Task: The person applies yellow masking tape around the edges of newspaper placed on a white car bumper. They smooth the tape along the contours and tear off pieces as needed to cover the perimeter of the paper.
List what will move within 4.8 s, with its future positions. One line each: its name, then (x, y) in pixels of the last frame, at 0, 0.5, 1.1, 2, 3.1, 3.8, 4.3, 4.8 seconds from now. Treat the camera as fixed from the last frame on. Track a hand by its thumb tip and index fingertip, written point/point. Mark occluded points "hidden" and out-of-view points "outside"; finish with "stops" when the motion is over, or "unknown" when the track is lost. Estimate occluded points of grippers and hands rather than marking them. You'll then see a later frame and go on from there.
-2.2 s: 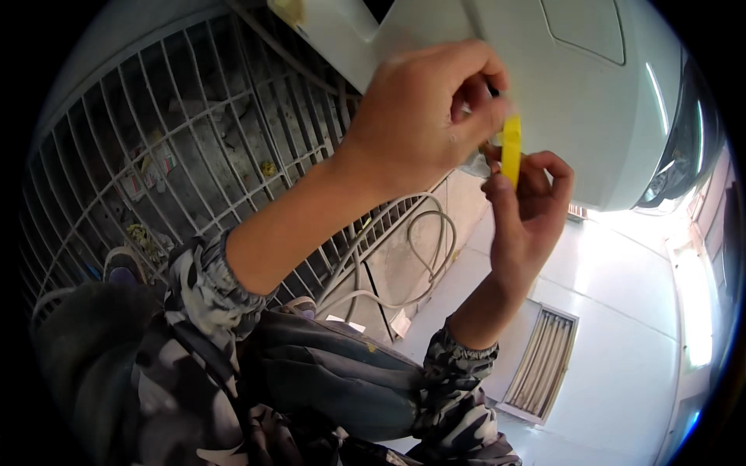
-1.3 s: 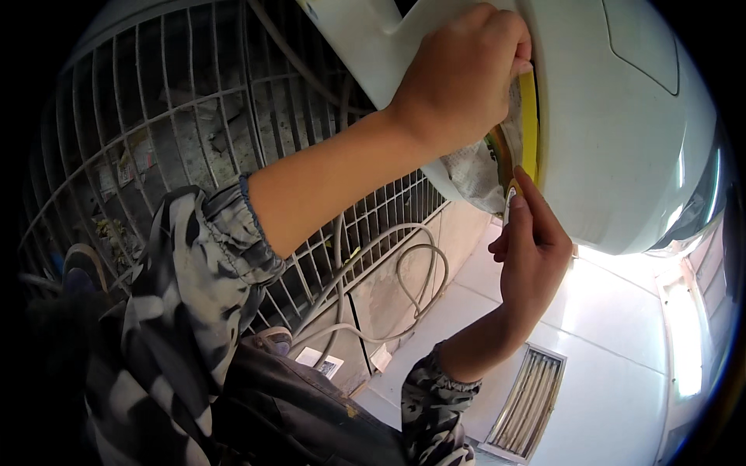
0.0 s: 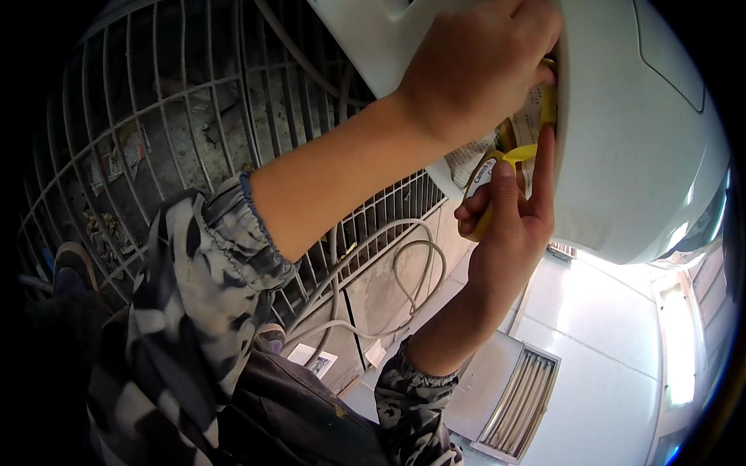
yellow masking tape roll: (485, 192) (487, 187) (504, 217) (496, 222) (462, 202) (511, 177) (529, 181) (454, 347)
left hand: (529, 67)/(523, 36) (529, 64)/(525, 49) (510, 172)/(540, 110) (500, 193)/(537, 164) (505, 100)/(517, 82) (525, 67)/(505, 64) (523, 71)/(509, 73) (541, 90)/(524, 80)
right hand: (504, 162)/(541, 137) (493, 156)/(537, 128) (527, 208)/(540, 188) (542, 218)/(532, 207) (486, 147)/(532, 110) (495, 163)/(545, 83) (517, 198)/(546, 100) (427, 362)/(451, 298)

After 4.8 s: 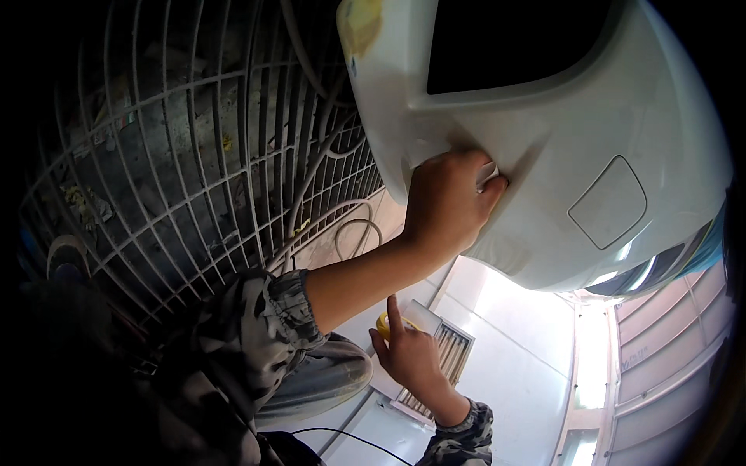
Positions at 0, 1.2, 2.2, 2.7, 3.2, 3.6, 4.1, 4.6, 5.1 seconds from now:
yellow masking tape roll: (392, 326) hidden (493, 229) (491, 235) (489, 231) (492, 235) (478, 248) (460, 244) (461, 250)
left hand: (499, 183)/(490, 168) (494, 181)/(485, 187) (464, 192)/(475, 169) (435, 208)/(451, 184) (456, 195)/(458, 177) (470, 178)/(464, 176) (459, 178)/(458, 183) (451, 180)/(431, 177) (442, 204)/(443, 182)
right hand: (371, 335)/(393, 292) (278, 313)/(280, 293) (488, 206)/(496, 180) (497, 202)/(499, 193) (494, 196)/(496, 190) (491, 212)/(494, 186) (483, 218)/(492, 186) (465, 221)/(493, 180) (467, 223)/(490, 181)

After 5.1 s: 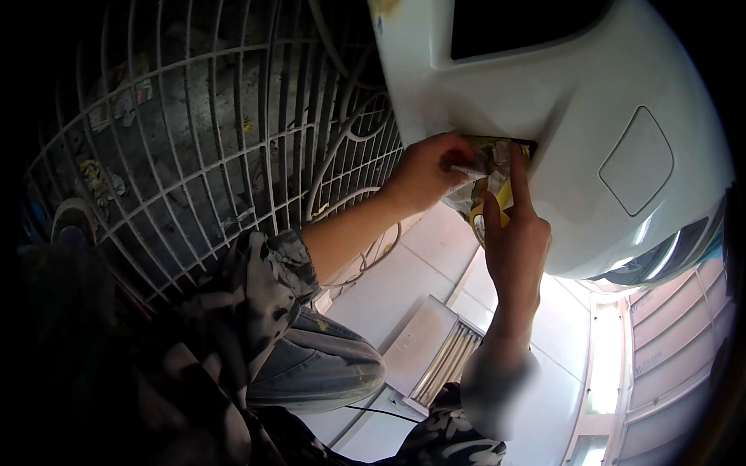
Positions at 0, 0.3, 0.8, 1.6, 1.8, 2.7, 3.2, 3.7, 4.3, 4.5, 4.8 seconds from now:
yellow masking tape roll: (487, 224) (487, 226) (488, 227) (490, 228) (484, 222) (493, 215) (481, 204) (480, 203) (501, 196) (550, 191) (575, 186)
left hand: (466, 180)/(467, 158) (466, 162)/(452, 161) (460, 197)/(454, 194) (477, 154)/(482, 162) (482, 153)/(484, 163) (486, 164)/(492, 177) (479, 189)/(483, 174) (474, 182)/(474, 170) (477, 163)/(467, 156) (471, 144)/(459, 143) (463, 138)/(454, 141)
right hand: (493, 196)/(515, 152) (493, 195)/(516, 151) (492, 195)/(515, 151) (516, 215)/(531, 167) (502, 200)/(515, 159) (492, 233)/(502, 204) (466, 203)/(494, 196) (466, 197)/(494, 193) (497, 197)/(510, 183) (567, 200)/(561, 185) (587, 133)/(586, 133)

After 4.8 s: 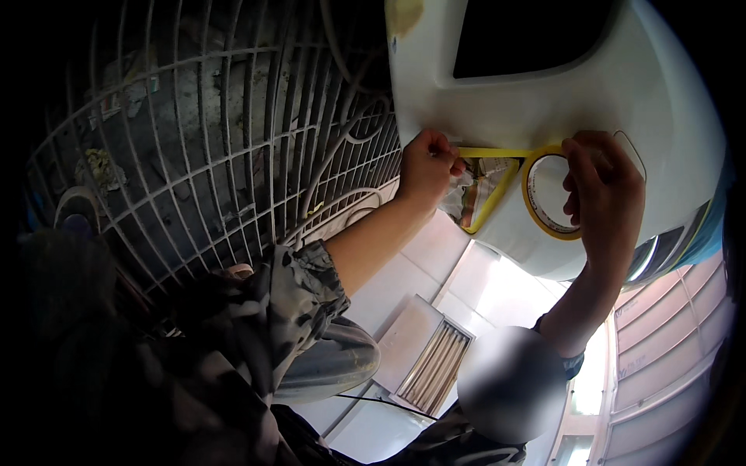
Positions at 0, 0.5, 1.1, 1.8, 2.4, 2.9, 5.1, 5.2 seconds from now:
yellow masking tape roll: (556, 192) (554, 194) (558, 209) (548, 190) (550, 206) (544, 196) (555, 197) (556, 203)
left hand: (455, 144)/(448, 146) (463, 149)/(456, 147) (465, 154)/(458, 154) (464, 164)/(471, 146) (466, 193)/(487, 157) (472, 211)/(495, 156) (477, 204)/(513, 163) (476, 198)/(514, 162)
right hand: (569, 146)/(569, 146) (560, 156)/(565, 157) (559, 154)/(563, 155) (553, 150)/(560, 151) (563, 165)/(570, 167) (555, 178)/(557, 172) (579, 180)/(586, 172) (582, 189)/(586, 178)

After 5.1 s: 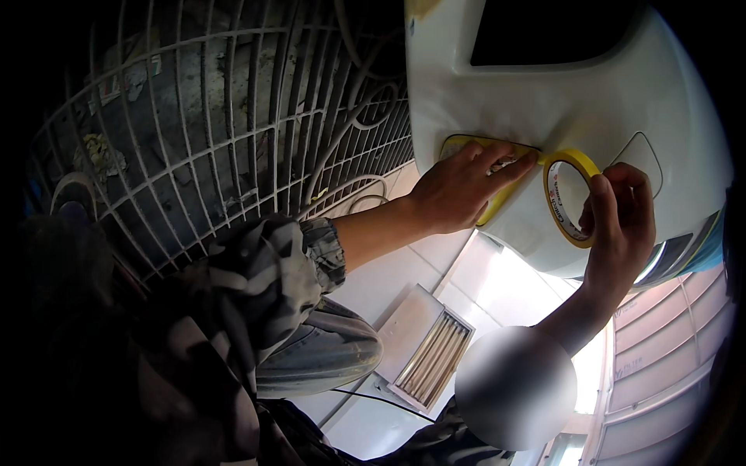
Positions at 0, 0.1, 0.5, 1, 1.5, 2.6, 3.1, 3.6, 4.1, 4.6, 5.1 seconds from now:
yellow masking tape roll: (572, 198) (573, 204) (575, 200) (560, 193) (559, 204) (469, 149) (519, 184) (573, 216) (580, 210) (582, 219) (570, 239)
left hand: (489, 198)/(528, 159) (488, 193)/(529, 158) (516, 170)/(528, 156) (526, 150)/(510, 157) (533, 155)/(523, 167) (526, 161)/(516, 169) (528, 161)/(516, 167) (529, 160)/(514, 173) stops
right hand: (598, 183)/(604, 175) (600, 192)/(603, 181) (614, 202)/(611, 190) (569, 205)/(580, 190) (557, 231)/(571, 230) (461, 141)/(483, 130) (510, 195)/(539, 189) (606, 222)/(607, 219) (610, 201)/(611, 231) (614, 194)/(614, 222) (601, 221)/(594, 255)

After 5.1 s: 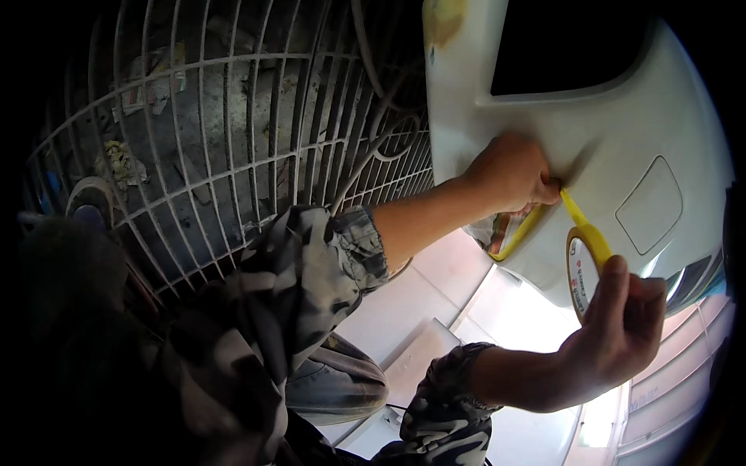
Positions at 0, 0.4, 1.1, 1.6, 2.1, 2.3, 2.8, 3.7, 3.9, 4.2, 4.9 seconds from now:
yellow masking tape roll: (591, 274) (428, 262) (426, 325) (410, 322) (465, 336) (464, 338) (453, 349) (421, 319) (418, 316) (416, 316) (411, 309)
left hand: (549, 191)/(530, 203) (554, 200)/(537, 210) (550, 191)/(539, 211) (558, 191)/(545, 216) (525, 197)/(491, 221) (493, 292)/(486, 256) (443, 290)/(447, 283) (499, 204)/(481, 227) (526, 187)/(495, 212) (519, 177)/(497, 214) (503, 178)/(490, 223)
right hand: (623, 253)/(615, 290) (499, 271)/(525, 312) (435, 347)/(448, 357) (419, 340)/(432, 349) (484, 367)/(487, 366) (482, 371)/(484, 369) (455, 364)/(464, 365) (418, 328)/(429, 307) (416, 326)/(426, 305) (413, 325)/(421, 305) (407, 318)/(416, 298)

